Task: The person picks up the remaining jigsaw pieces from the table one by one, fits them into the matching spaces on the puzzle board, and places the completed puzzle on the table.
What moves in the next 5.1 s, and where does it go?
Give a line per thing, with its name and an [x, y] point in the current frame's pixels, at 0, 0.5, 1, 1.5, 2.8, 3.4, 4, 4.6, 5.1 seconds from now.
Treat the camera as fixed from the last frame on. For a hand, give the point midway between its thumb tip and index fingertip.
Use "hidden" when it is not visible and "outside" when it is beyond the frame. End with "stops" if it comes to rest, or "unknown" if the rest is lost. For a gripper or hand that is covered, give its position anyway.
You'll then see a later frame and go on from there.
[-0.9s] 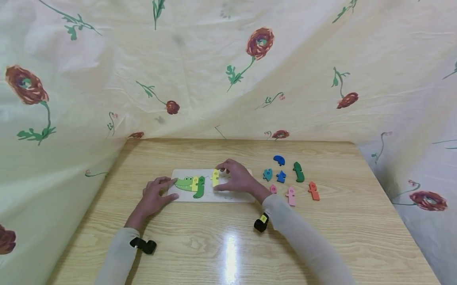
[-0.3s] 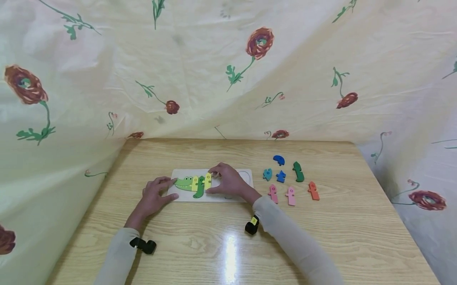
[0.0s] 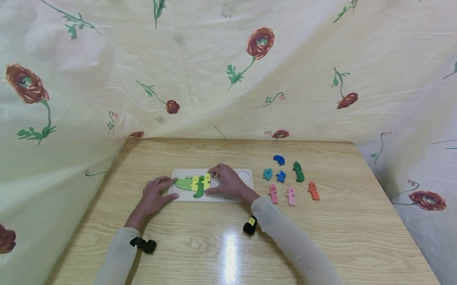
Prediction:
right hand: [214, 183] [213, 184] [214, 184] [213, 185] [232, 178] [272, 177] [310, 182] [324, 184] [322, 188]

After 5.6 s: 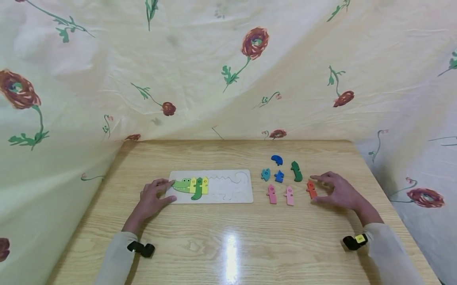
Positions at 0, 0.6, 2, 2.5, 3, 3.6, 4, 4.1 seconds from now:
orange puzzle piece: [312, 190] [312, 190] [313, 187] [304, 183] [287, 183] [263, 178] [251, 176] [247, 175]
right hand: [318, 190] [318, 191] [320, 187] [310, 184] [293, 184] [270, 179] [258, 176] [253, 176]

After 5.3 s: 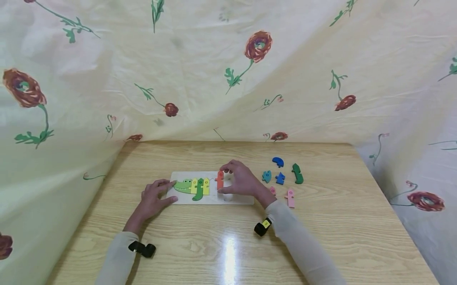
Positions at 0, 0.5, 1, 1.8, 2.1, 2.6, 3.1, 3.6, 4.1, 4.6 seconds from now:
orange puzzle piece: [220, 180] [215, 184] [213, 185] stops
right hand: [226, 182] [220, 184] [219, 187] [218, 187] [218, 187] [218, 188] [218, 188] [221, 186] [238, 181] [264, 182]

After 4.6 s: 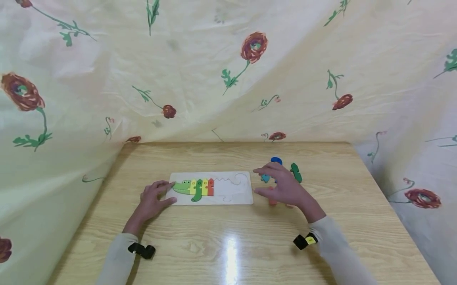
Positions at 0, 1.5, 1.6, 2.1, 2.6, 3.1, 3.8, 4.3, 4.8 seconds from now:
light pink puzzle piece: [289, 198] [289, 198] [289, 198] [289, 199] [289, 199] [289, 199] [286, 194] [275, 187] [263, 181]
right hand: [262, 182] [297, 198] [296, 198] [296, 199] [296, 199] [296, 200] [292, 196] [281, 189] [269, 182]

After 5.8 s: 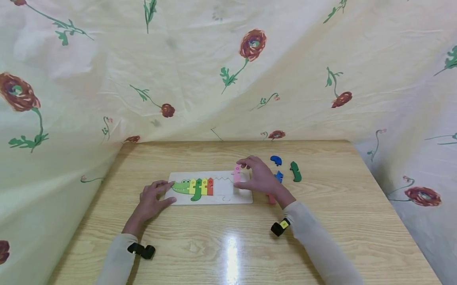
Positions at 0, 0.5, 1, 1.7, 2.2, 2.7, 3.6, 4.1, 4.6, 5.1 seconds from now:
light pink puzzle piece: [237, 174] [230, 176] [223, 179] [218, 183] [217, 184] stops
right hand: [243, 175] [235, 177] [228, 180] [223, 184] [222, 185] [222, 187] [222, 187] [222, 187] [223, 186] [240, 182]

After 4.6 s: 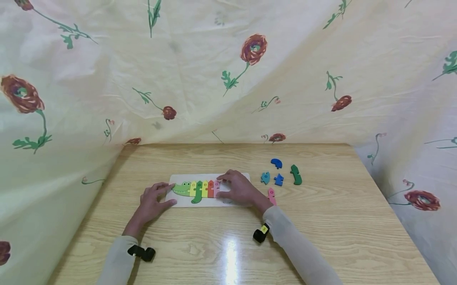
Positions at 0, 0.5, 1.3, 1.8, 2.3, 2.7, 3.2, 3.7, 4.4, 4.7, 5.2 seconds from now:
darker pink puzzle piece: [272, 196] [272, 196] [272, 196] [272, 196] [272, 196] [272, 197] [272, 197] [274, 198] [271, 193] [268, 190] [258, 185]
right hand: [224, 188] [241, 184] [277, 192] [280, 195] [278, 197] [277, 199] [277, 200] [279, 199] [277, 194] [275, 191] [264, 186]

